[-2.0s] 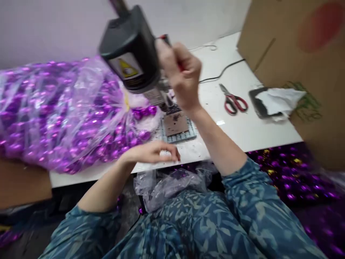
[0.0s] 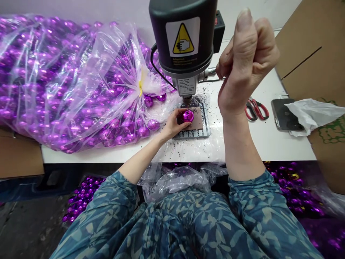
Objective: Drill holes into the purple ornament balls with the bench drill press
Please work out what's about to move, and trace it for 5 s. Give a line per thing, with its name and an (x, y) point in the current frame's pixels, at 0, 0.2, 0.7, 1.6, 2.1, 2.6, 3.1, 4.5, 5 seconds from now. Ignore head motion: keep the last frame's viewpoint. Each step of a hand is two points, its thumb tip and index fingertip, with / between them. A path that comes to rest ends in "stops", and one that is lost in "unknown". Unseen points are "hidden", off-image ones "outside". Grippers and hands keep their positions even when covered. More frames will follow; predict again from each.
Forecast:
drill press feed lever: (218, 70) (216, 70) (210, 70) (213, 78) (208, 72) (217, 59) (216, 57) (214, 65) (213, 66)
purple ornament ball: (188, 117) (189, 116) (190, 115) (190, 115) (190, 115) (178, 158) hidden hidden hidden
left hand: (191, 123)/(186, 111) (193, 123)/(188, 110) (194, 122)/(188, 110) (193, 122)/(188, 110) (194, 121)/(188, 110) (184, 164)/(185, 154) (160, 109)/(164, 107) (188, 117)/(183, 108) (192, 123)/(188, 109)
right hand: (281, 4)/(239, 58) (269, 9)/(237, 58) (240, 24)/(219, 50) (233, 81)/(230, 101) (245, 27)/(227, 74) outside/(236, 21) outside/(240, 29) outside/(236, 28) outside/(233, 29)

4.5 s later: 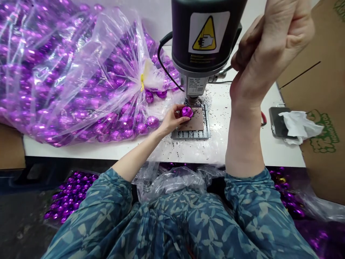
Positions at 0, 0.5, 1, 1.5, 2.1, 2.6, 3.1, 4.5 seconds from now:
drill press feed lever: (231, 68) (230, 69) (225, 78) (225, 81) (225, 79) (226, 70) (227, 69) (230, 72)
purple ornament ball: (187, 112) (191, 116) (192, 116) (191, 116) (191, 116) (169, 173) hidden hidden
purple ornament ball: (162, 94) (162, 94) (162, 94) (162, 94) (162, 94) (162, 94) (162, 93) (188, 113)
left hand: (189, 118)/(185, 108) (193, 124)/(190, 110) (194, 124)/(190, 110) (194, 123)/(190, 110) (195, 123)/(190, 110) (174, 178)/(171, 170) (168, 98)/(165, 96) (188, 120)/(187, 107)
right hand: outside/(258, 32) outside/(255, 32) (267, 53)/(241, 83) (249, 79)/(244, 100) (252, 70)/(241, 97) (280, 9)/(256, 56) outside/(255, 53) (292, 16)/(252, 53)

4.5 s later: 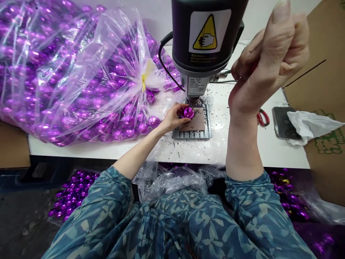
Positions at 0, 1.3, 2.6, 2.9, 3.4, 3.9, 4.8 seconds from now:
drill press feed lever: (231, 71) (227, 79) (232, 65) stops
purple ornament ball: (189, 113) (192, 116) (170, 171) (169, 166) hidden hidden hidden
purple ornament ball: (154, 122) (154, 122) (154, 122) (154, 122) (153, 117) (152, 113) (156, 102)
left hand: (189, 120)/(188, 107) (195, 124)/(190, 111) (177, 178)/(171, 168) (172, 150)/(179, 149) (155, 117)/(158, 117) (151, 116)/(154, 117) (163, 106)/(157, 95)
right hand: (296, 12)/(254, 52) (256, 70)/(241, 99) outside/(268, 21) outside/(269, 21) outside/(268, 24) outside/(270, 25) outside/(265, 23)

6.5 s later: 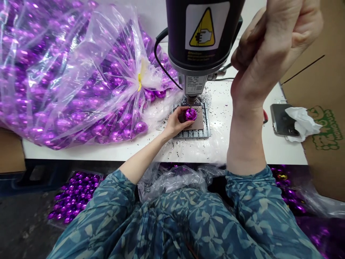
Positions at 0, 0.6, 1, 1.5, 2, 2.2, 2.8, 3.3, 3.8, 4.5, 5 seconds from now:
drill press feed lever: (230, 65) (224, 77) (225, 77) (224, 78) (224, 79) (226, 72) (222, 78) (222, 84) (225, 76) (230, 65) (228, 66)
purple ornament ball: (190, 115) (190, 115) (190, 115) (190, 115) (190, 114) (191, 114) (190, 115) (190, 115) (189, 114) (173, 142) (167, 162)
left hand: (195, 122)/(190, 109) (196, 122)/(189, 110) (195, 122)/(189, 110) (195, 122)/(189, 110) (194, 122)/(189, 110) (194, 122)/(189, 109) (193, 122)/(189, 109) (193, 123)/(188, 109) (194, 120)/(186, 108) (170, 143)/(175, 133) (162, 160)/(170, 155)
right hand: outside/(254, 21) (262, 62)/(237, 93) (248, 80)/(244, 99) (242, 87)/(237, 104) (237, 90)/(233, 106) (267, 30)/(245, 75) (270, 57)/(243, 92) (232, 98)/(230, 111) outside/(254, 23) outside/(265, 14) unknown

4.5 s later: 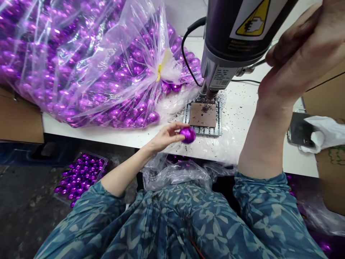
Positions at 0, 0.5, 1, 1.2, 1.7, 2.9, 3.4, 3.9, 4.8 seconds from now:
drill press feed lever: (263, 63) (262, 63) (261, 64) (263, 61) (270, 59) (270, 62) (266, 67) (256, 74) (265, 59)
purple ornament ball: (188, 135) (177, 153) hidden hidden hidden hidden hidden hidden hidden
purple ornament ball: (175, 86) (175, 86) (175, 86) (175, 86) (180, 82) (205, 111) stops
left hand: (185, 135)/(189, 127) (173, 151)/(180, 148) (175, 169)/(184, 167) (173, 117)/(181, 118) (180, 91)/(183, 77) (205, 118)/(204, 105) (209, 119)/(204, 106) stops

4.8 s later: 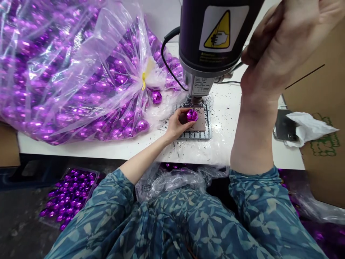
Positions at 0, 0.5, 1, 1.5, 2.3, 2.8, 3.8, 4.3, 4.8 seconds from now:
drill press feed lever: (240, 65) (242, 63) (241, 63) (240, 64) (239, 66) (238, 73) (232, 82) (239, 67) (240, 65)
purple ornament ball: (192, 116) (174, 173) hidden hidden hidden hidden hidden hidden hidden
purple ornament ball: (156, 97) (156, 97) (157, 91) (182, 111) (192, 114) (193, 115) (193, 115) (185, 117) hidden
left hand: (196, 121)/(190, 110) (177, 181)/(180, 173) (160, 100)/(160, 92) (182, 108)/(182, 106) (193, 123)/(192, 109) (196, 123)/(192, 109) (196, 124)/(192, 109) (191, 124)/(183, 113) (172, 134)/(175, 135)
right hand: outside/(280, 27) outside/(278, 1) outside/(285, 11) outside/(283, 12) outside/(282, 26) (296, 10)/(268, 57) (251, 93)/(242, 110) outside/(281, 31) outside/(283, 32)

